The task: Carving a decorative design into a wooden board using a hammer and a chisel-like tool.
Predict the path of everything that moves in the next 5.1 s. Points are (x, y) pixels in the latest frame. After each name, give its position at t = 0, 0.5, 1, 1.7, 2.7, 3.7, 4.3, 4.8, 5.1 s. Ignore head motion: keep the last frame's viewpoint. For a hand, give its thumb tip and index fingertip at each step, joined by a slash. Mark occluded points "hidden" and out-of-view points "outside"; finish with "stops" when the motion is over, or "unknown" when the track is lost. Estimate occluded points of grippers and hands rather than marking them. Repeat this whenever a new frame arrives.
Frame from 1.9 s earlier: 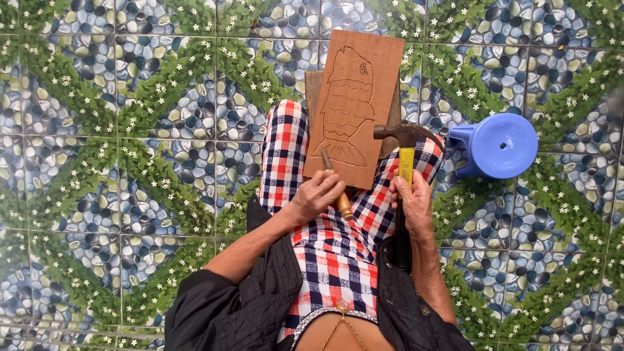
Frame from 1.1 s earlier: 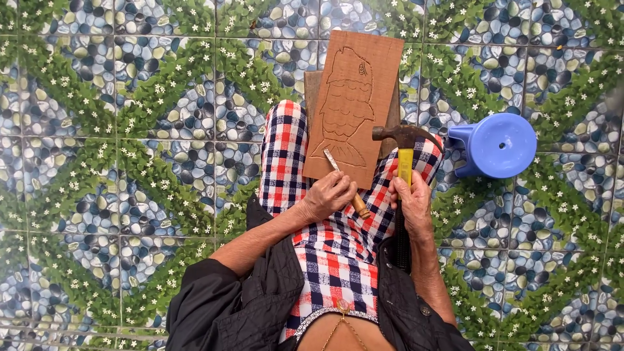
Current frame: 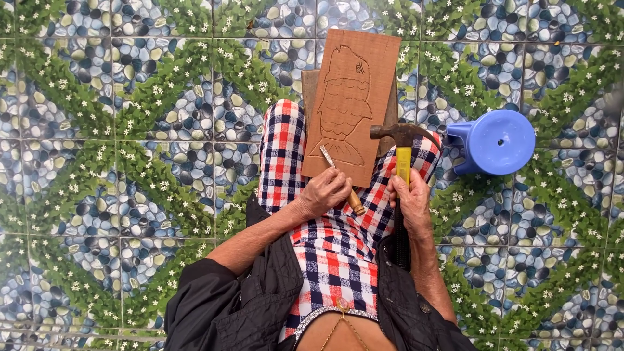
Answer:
yellow-handled claw hammer: (404, 158) (404, 160) (404, 160) (405, 161) (382, 209) (383, 219) (369, 208) (374, 210) (377, 215)
wooden-handled chisel: (342, 181) (323, 170) (298, 152) (305, 168) (325, 163) stops
left hand: (348, 183)/(348, 181) (328, 168)/(328, 161) (307, 149)/(301, 147) (315, 168)/(309, 162) (329, 164)/(329, 156) (321, 164)/(331, 159) stops
right hand: (395, 175)/(393, 172) (395, 177)/(393, 174) (395, 177)/(393, 175) (396, 179)/(395, 176) (378, 214)/(376, 207) (378, 220)/(381, 204) (367, 223)/(373, 202) (370, 223)/(377, 203) (372, 229)/(378, 206)

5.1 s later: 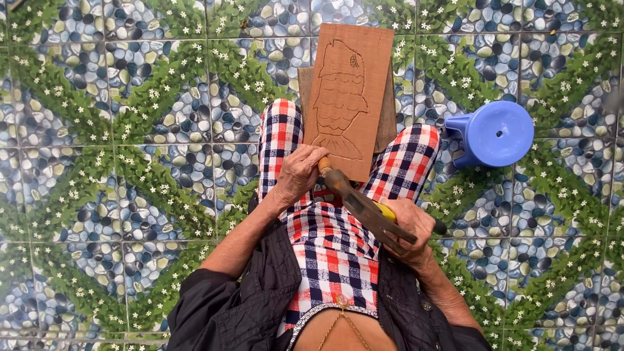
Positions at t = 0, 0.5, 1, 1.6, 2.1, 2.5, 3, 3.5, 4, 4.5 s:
yellow-handled claw hammer: (379, 211) (369, 202) (392, 193) (391, 198) (387, 187) (383, 200) (401, 184) (398, 182) (394, 184) (365, 204)
wooden-handled chisel: (323, 161) (322, 160) (309, 152) (319, 149) (316, 148) (324, 147) (302, 150) (304, 155) (308, 160) (316, 168)
left hand: (320, 159)/(329, 153) (319, 159)/(329, 152) (320, 154)/(317, 146) (324, 148)/(325, 142) (320, 146)/(324, 142) (327, 148)/(330, 141) (315, 152)/(311, 142) (317, 158)/(312, 147) (320, 163)/(315, 152) (322, 172)/(323, 156)
right hand: (375, 225)/(380, 201) (370, 216)/(376, 198) (390, 208)/(391, 199) (387, 206)/(390, 197) (385, 197)/(391, 188) (382, 203)/(380, 186) (395, 196)/(401, 183) (394, 194)/(401, 181) (390, 197)/(393, 185) (368, 219)/(371, 201)

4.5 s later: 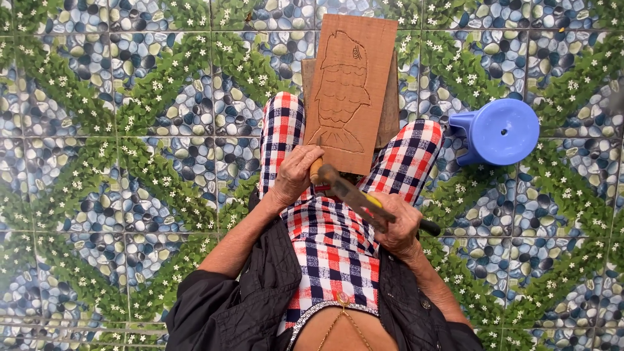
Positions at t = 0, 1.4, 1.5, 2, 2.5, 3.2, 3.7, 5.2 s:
yellow-handled claw hammer: (366, 200) (392, 186) (392, 186) (360, 207) (328, 222) (325, 213) (322, 223) (323, 215)
wooden-handled chisel: (317, 163) (303, 164) (303, 164) (304, 165) (304, 165) (303, 162) (304, 163) (308, 163)
left hand: (323, 167)/(324, 151) (314, 166)/(309, 157) (314, 167)/(309, 158) (315, 166)/(310, 158) (313, 167)/(310, 158) (311, 165)/(308, 157) (315, 165)/(312, 157) (318, 165)/(314, 156)
right hand: (368, 215)/(371, 197) (387, 199)/(400, 192) (387, 200)/(398, 192) (354, 215)/(363, 202) (343, 221)/(332, 207) (340, 215)/(332, 202) (337, 224)/(325, 210) (339, 215)/(327, 202)

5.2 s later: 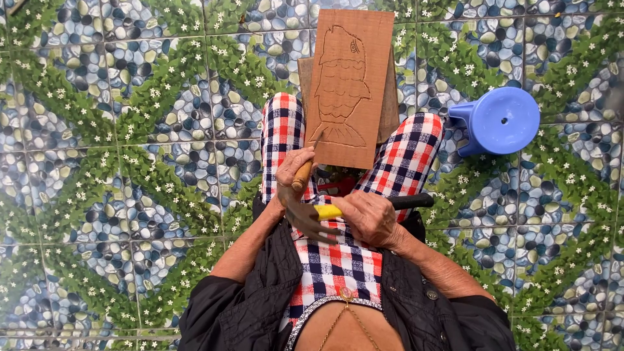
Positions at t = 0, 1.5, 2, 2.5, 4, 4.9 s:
yellow-handled claw hammer: (327, 212) (409, 146) (412, 145) (415, 144) (414, 143) (425, 142)
wooden-handled chisel: (309, 161) (313, 158) (313, 140) (350, 108) (354, 106) (368, 149)
left hand: (319, 162)/(315, 153) (322, 160)/(318, 150) (322, 144)/(318, 137) (358, 117)/(350, 110) (355, 114)/(351, 107) (367, 152)/(373, 147)
right hand: (343, 211)/(330, 199) (402, 164)/(398, 162) (403, 159)/(407, 154) (407, 159)/(410, 151) (405, 158)/(409, 150) (416, 157)/(418, 149)

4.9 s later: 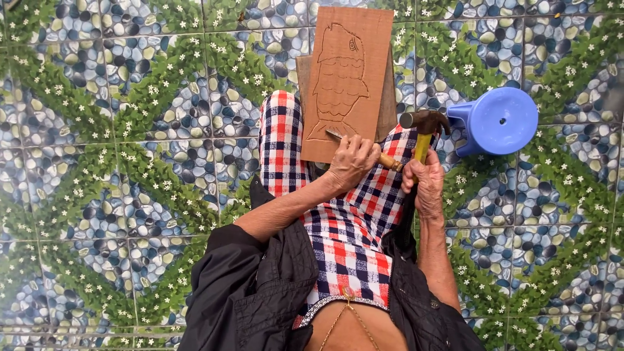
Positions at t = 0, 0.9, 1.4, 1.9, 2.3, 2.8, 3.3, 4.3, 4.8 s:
yellow-handled claw hammer: (422, 143) (421, 145) (421, 144) (421, 144) (421, 132) (429, 96) (433, 95) (429, 92) (421, 100)
wooden-handled chisel: (365, 150) (345, 103) (320, 83) (323, 84) (344, 93) (353, 98) (354, 97) (349, 99) (347, 101)
left hand: (364, 153)/(370, 148) (351, 110)/(349, 103) (325, 82)/(323, 73) (329, 85)/(327, 76) (352, 102)/(345, 94) (358, 110)/(354, 102) (359, 108)/(354, 102) (352, 111)/(348, 102) (354, 109)/(349, 103)
right hand: (412, 158)/(415, 151) (412, 159)/(414, 152) (412, 160)/(414, 152) (412, 159)/(414, 151) (413, 149)/(418, 137) (428, 116)/(438, 95) (432, 116)/(440, 93) (426, 115)/(435, 91) (422, 120)/(428, 98)

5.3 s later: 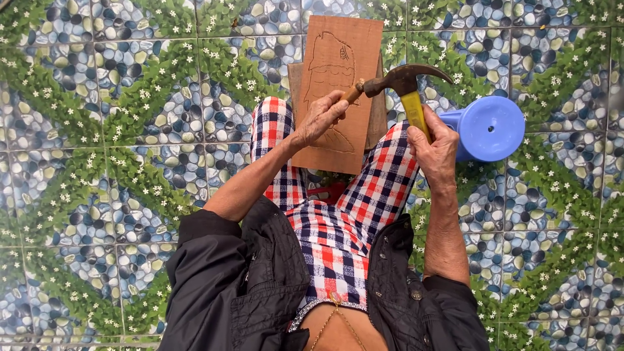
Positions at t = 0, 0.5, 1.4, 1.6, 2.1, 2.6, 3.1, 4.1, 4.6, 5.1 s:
yellow-handled claw hammer: (412, 105) (420, 101) (421, 103) (421, 103) (427, 100) (423, 96) (425, 98) (414, 103) (420, 100) (424, 98)
left hand: (348, 102)/(351, 104) (353, 88)/(356, 98) (355, 89)/(357, 101) (355, 90)/(357, 101) (356, 92)/(359, 102) (354, 92)/(356, 104) (353, 95)/(357, 106) (351, 99)/(348, 116) (359, 95)/(353, 114) (354, 93)/(350, 111)
right hand: (412, 124)/(419, 103) (417, 119)/(426, 99) (419, 122)/(428, 102) (419, 122)/(428, 102) (422, 118)/(434, 98) (423, 114)/(429, 94) (425, 116)/(432, 96) (413, 122)/(420, 100) (419, 119)/(426, 98) (421, 116)/(429, 95)

